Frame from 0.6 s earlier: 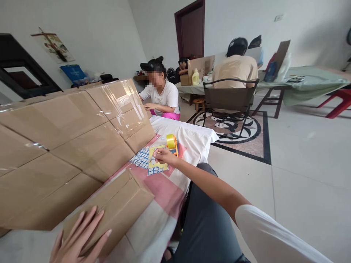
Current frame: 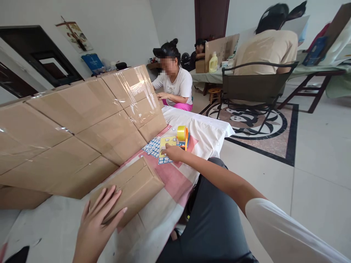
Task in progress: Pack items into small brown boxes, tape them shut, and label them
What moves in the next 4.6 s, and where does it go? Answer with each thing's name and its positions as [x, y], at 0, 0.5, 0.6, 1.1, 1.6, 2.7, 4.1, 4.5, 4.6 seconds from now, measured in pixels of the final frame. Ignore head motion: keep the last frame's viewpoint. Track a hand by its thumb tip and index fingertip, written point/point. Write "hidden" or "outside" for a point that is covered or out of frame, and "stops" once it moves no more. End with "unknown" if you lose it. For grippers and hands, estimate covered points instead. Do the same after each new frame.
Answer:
small brown cardboard box: [129, 191] [129, 191] [129, 191] [128, 189] hidden [126, 190] [134, 190] [154, 177] [178, 174]
small white label sticker: hidden [164, 154] [160, 164] [155, 169] [153, 171] hidden hidden hidden hidden
right hand: [168, 156]/[163, 156] [164, 156]/[163, 157] [159, 162]/[160, 163] [154, 172]/[156, 171] [156, 173]/[152, 172] [157, 188]/[152, 168] [167, 207]/[157, 160] [191, 198]/[186, 154] [212, 186]/[211, 149]

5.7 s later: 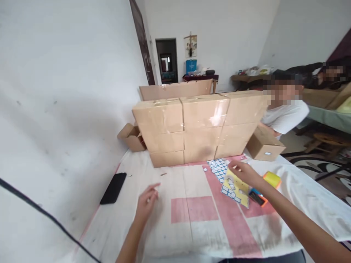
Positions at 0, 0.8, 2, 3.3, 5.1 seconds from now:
small brown cardboard box: [131, 137] [130, 133] hidden [162, 209] [195, 201]
red snack packet: hidden [144, 140] [148, 185] hidden hidden
left hand: [156, 190]/[157, 199] [133, 139]/[130, 138] unknown
right hand: [231, 168]/[229, 169] [135, 148]/[139, 144] [172, 178]/[172, 175] [185, 199]/[179, 184] [260, 181]/[261, 187]

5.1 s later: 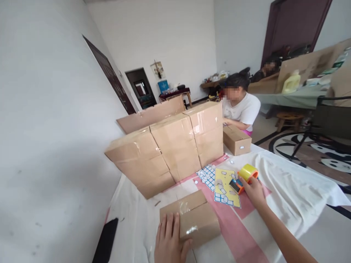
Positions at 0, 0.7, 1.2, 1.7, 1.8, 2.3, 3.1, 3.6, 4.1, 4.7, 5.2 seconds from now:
small brown cardboard box: [190, 220] [180, 219] [180, 219] [180, 219] [180, 219] [180, 219] [181, 210] [183, 217] [191, 240] [195, 248] [195, 247]
orange and blue tape dispenser with yellow tape: [245, 178] [234, 244] outside [255, 198] stops
left hand: [180, 233]/[178, 214] outside outside outside/[162, 249] outside/[163, 246] outside/[199, 252] [175, 214]/[169, 199] [182, 226]/[175, 207] [195, 262]/[187, 233] [196, 262]/[188, 236] [196, 259]/[188, 233]
right hand: [239, 176]/[244, 181] [244, 242]/[231, 243] outside [259, 191]/[254, 189] [260, 196]/[260, 191] outside outside outside outside [198, 239]/[198, 233] [199, 239]/[194, 231]

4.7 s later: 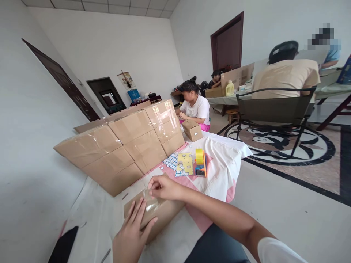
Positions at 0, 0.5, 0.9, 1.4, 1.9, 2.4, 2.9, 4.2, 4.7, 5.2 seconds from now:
small brown cardboard box: [154, 210] [154, 210] [155, 204] stops
left hand: [151, 216]/[145, 200] [152, 214]/[146, 199] [153, 216]/[139, 195] [153, 218]/[151, 201] [153, 217]/[153, 202] [151, 215]/[152, 211] stops
right hand: [149, 194]/[149, 190] [151, 194]/[147, 190] [148, 193]/[139, 179] [150, 191]/[144, 181] [156, 172]/[159, 167] [175, 160]/[176, 158] [181, 165]/[181, 166] [186, 171]/[183, 173] [181, 173]/[183, 172] [186, 172]/[184, 173]

